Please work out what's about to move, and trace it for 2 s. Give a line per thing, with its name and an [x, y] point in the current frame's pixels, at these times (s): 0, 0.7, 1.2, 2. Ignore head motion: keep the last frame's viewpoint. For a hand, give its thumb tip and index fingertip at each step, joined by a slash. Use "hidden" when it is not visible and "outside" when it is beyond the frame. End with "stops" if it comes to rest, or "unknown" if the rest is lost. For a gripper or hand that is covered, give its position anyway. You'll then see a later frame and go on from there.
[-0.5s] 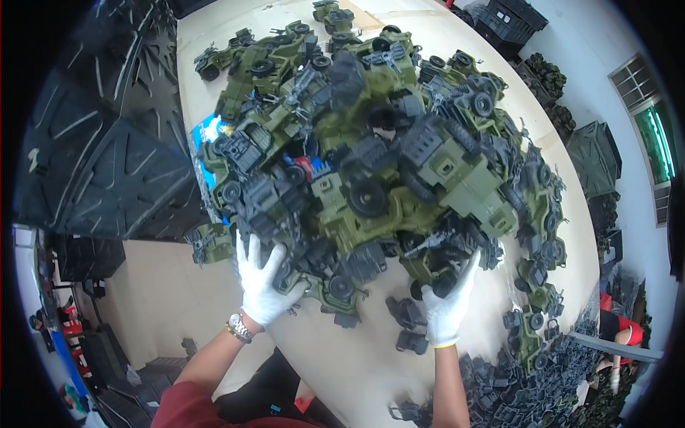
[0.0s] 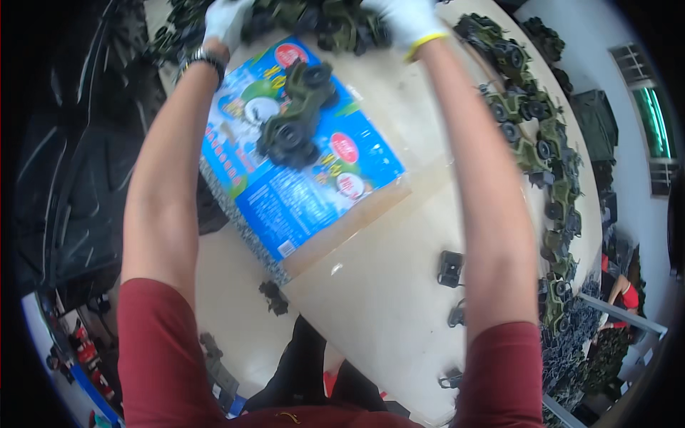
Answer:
green toy jeep: hidden [208, 360] [208, 360] [209, 342]
left hand: outside [251, 373]/[250, 369] [242, 398]/[241, 395] [208, 350]/[201, 348]
right hand: [376, 5]/outside [318, 376]/[307, 368] [338, 366]/[337, 359] [309, 347]/[319, 335]

